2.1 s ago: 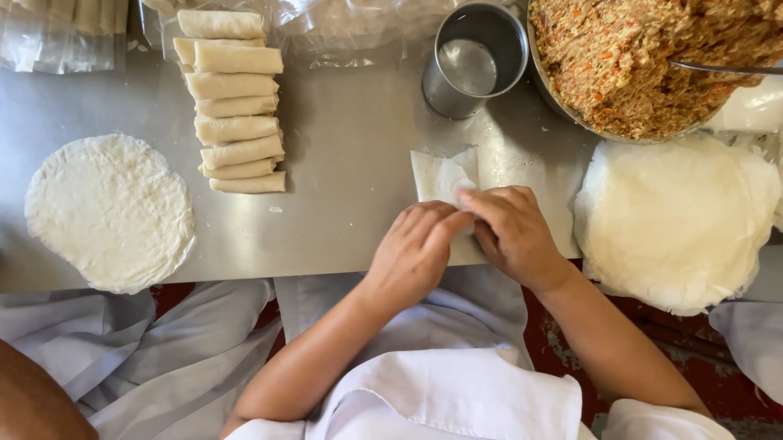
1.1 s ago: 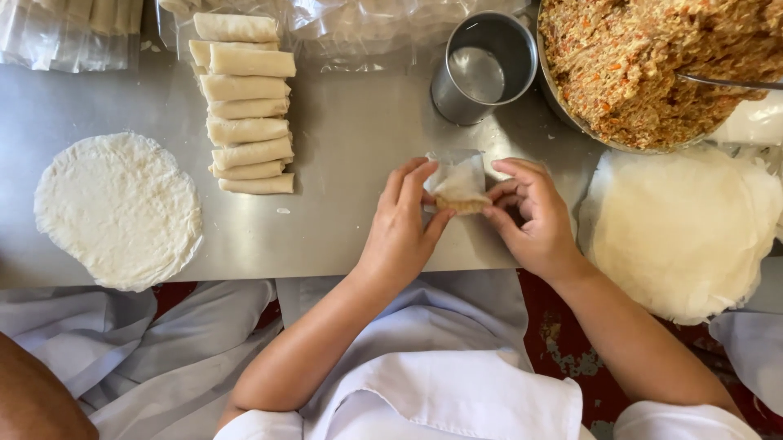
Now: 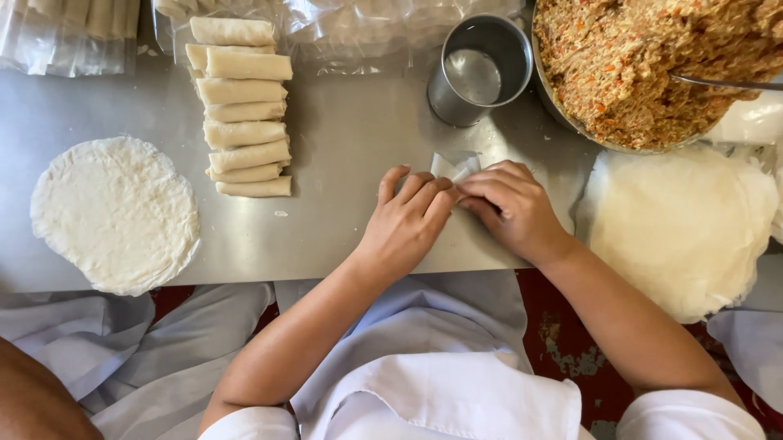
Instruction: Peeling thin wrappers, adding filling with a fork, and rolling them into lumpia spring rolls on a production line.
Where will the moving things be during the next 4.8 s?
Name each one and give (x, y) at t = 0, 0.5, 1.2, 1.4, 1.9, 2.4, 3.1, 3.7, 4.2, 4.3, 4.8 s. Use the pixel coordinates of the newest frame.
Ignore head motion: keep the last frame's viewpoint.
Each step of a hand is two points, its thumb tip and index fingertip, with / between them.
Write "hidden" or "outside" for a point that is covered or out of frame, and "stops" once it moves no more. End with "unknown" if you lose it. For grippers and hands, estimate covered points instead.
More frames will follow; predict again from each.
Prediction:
lumpia spring roll: (456, 177) (455, 177) (457, 154) (472, 176) (488, 168) (233, 97) (253, 118) stops
thin lumpia wrapper / spring roll: hidden hidden hidden hidden hidden hidden (648, 217) (497, 274) (445, 221) (452, 224) (452, 224)
left hand: (445, 201)/(452, 196) (443, 185)/(439, 172) (442, 170)/(437, 140) (457, 171)/(447, 150) (515, 257)/(518, 194) (249, 126)/(261, 103) (304, 181)/(285, 152) (468, 268)/(421, 176) (414, 222)/(418, 234) (446, 161)/(469, 150) (483, 218)/(481, 165)
right hand: (457, 200)/(458, 192) (467, 182)/(464, 171) (480, 160)/(473, 138) (468, 190)/(468, 156) (500, 206)/(529, 201) (453, 224)/(460, 191) (733, 221)/(752, 225) (604, 259)/(590, 220) (485, 228)/(494, 224) (486, 226)/(493, 218) (489, 231)/(508, 239)

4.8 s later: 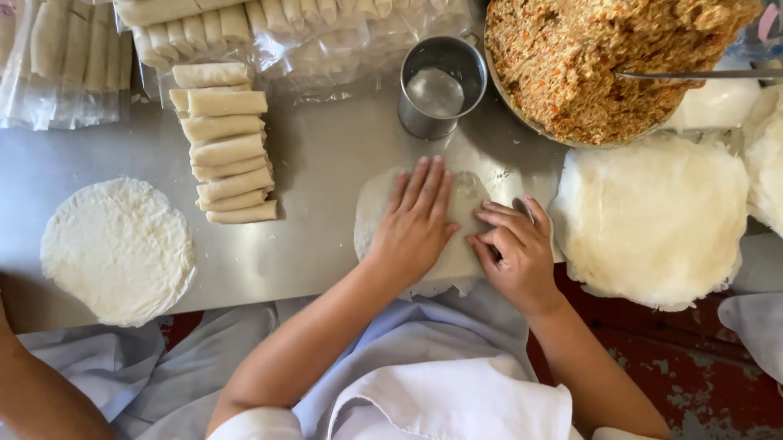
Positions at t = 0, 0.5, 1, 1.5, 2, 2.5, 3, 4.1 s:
thin lumpia wrapper / spring roll: (428, 232) (428, 232) (428, 232) (428, 232) (428, 232) (428, 232) (428, 232) (424, 210)
metal fork: (697, 76) (697, 76) (669, 90) outside (594, 194) (491, 247) (691, 114) (687, 113)
left hand: (458, 223)/(448, 173) (445, 154)/(459, 126) (446, 249)/(416, 184) (407, 249)/(413, 229) (391, 242)/(398, 221) (368, 281)/(377, 279) (394, 283)/(399, 281) (435, 265)/(451, 234)
right hand: (464, 236)/(482, 241) (472, 233)/(486, 247) (731, 107)/(714, 100) outside (641, 210)/(636, 188) (534, 249)/(514, 241) (672, 147)/(671, 105) (490, 241)/(482, 218)

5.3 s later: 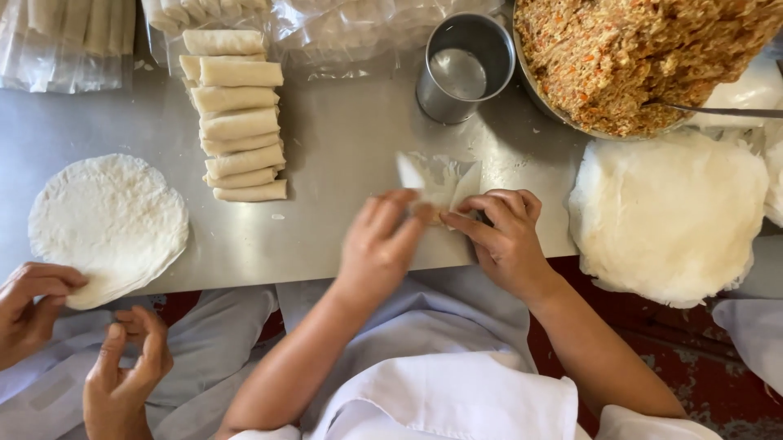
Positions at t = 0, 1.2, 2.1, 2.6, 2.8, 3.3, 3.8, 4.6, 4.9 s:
thin lumpia wrapper / spring roll: (440, 193) (444, 188) (451, 189) (457, 175) (456, 169) (333, 208) (260, 209) (252, 213) (252, 213)
thin lumpia wrapper / spring roll: hidden hidden hidden hidden hidden hidden hidden (643, 216) (662, 214)
left hand: (422, 219)/(428, 211) (441, 195)/(438, 177) (443, 194)/(438, 193) (433, 173)/(437, 166) (438, 169)/(439, 149) (304, 212)/(306, 199) (308, 214)/(211, 178) (266, 212)/(190, 198) (254, 232)/(188, 214)
right hand: (466, 218)/(448, 219) (453, 195)/(447, 192) (459, 196)/(458, 184) (479, 176)/(471, 166) (473, 186)/(466, 151) (415, 222)/(411, 212) (507, 229)/(492, 229) (727, 193)/(779, 179) (766, 186)/outside

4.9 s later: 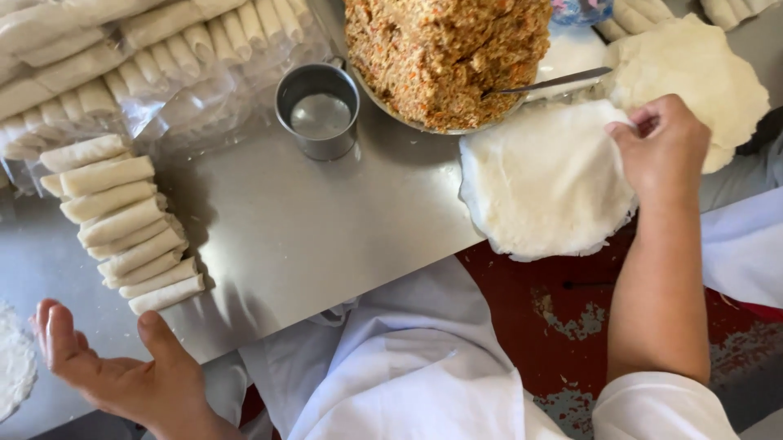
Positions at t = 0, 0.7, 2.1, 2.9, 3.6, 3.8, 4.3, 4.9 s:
thin lumpia wrapper / spring roll: (547, 175) (503, 228) (340, 246) stops
metal fork: (551, 82) (551, 82) (551, 82) (606, 34) (394, 241) (410, 234) (638, 68) (496, 168)
left hand: (139, 311)/(60, 316) (428, 261)/(395, 188) (367, 249)/(331, 202) (315, 268)/(296, 244) (291, 283)/(284, 262) (280, 300)/(274, 279) (281, 291)/(281, 278) (281, 295)/(286, 281)
right hand: (612, 126)/(631, 122) (487, 195)/(482, 192) (371, 239)/(382, 235) (657, 49)/(621, 29) (425, 236)/(408, 232) (438, 226)/(422, 225) (667, 85)/(655, 72) (552, 170)/(528, 159)

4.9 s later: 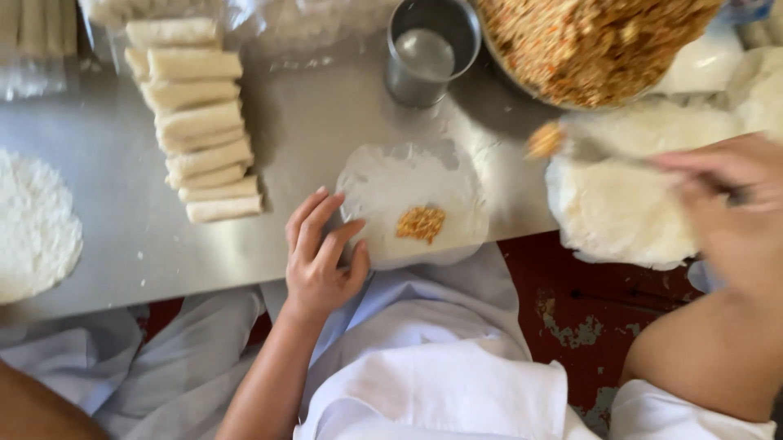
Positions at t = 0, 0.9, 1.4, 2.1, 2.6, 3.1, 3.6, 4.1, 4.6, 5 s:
thin lumpia wrapper / spring roll: (412, 205) (412, 205) (412, 204) (410, 188) (409, 180) (395, 186) (417, 177) (415, 161) (419, 154) (423, 135)
metal fork: (621, 158) (700, 33) (705, 45) stops
left hand: (358, 239)/(361, 225) (517, 378)/(514, 361) (379, 259)/(378, 250) (404, 223)/(412, 190) (427, 231)/(443, 191) (353, 223)/(360, 213) (406, 203)/(402, 199) (401, 165)/(399, 164) (401, 171)/(397, 147) (405, 136)/(398, 111)
right hand: (678, 175)/(655, 156) (710, 39)/(695, 22) (468, 240)/(464, 238) (460, 220)/(447, 191) (482, 206)/(474, 192) (440, 204)/(424, 200) (440, 193)/(431, 186) (428, 171)/(422, 158) (431, 163)/(434, 142) (441, 154)/(430, 112)

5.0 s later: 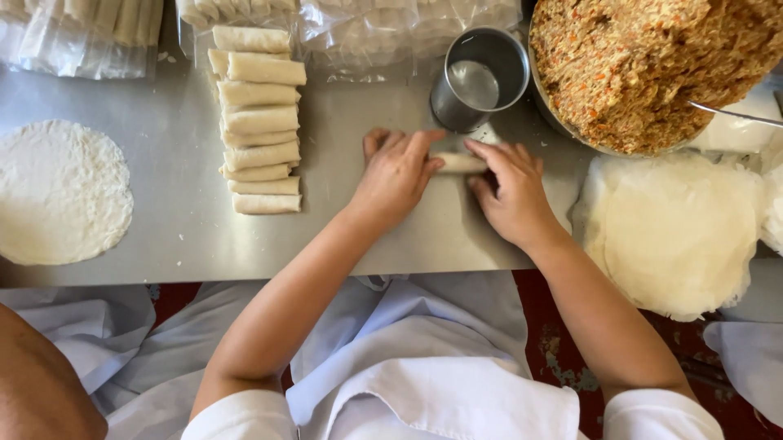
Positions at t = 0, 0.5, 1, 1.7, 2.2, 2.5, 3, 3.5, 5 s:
thin lumpia wrapper / spring roll: (458, 163) (500, 203) (269, 188) (262, 185) stops
thin lumpia wrapper: hidden hidden hidden (643, 229) (654, 226) (656, 229) (525, 299) (460, 211) (455, 226)
left hand: (441, 162)/(438, 138) (471, 215)/(489, 197) (239, 180)/(208, 163) (294, 181)/(216, 163) (324, 223)/(237, 196) (344, 245)/(293, 212) (483, 294)/(447, 198) (413, 251)/(422, 238) (524, 99)/(497, 92)
right hand: (472, 183)/(468, 143) (494, 213)/(499, 189) (470, 227)/(464, 222) (731, 231)/(751, 226) (760, 219)/(772, 222) (752, 213)/(770, 216) (549, 299)/(546, 305) (537, 195)/(560, 167) (487, 228)/(492, 222)

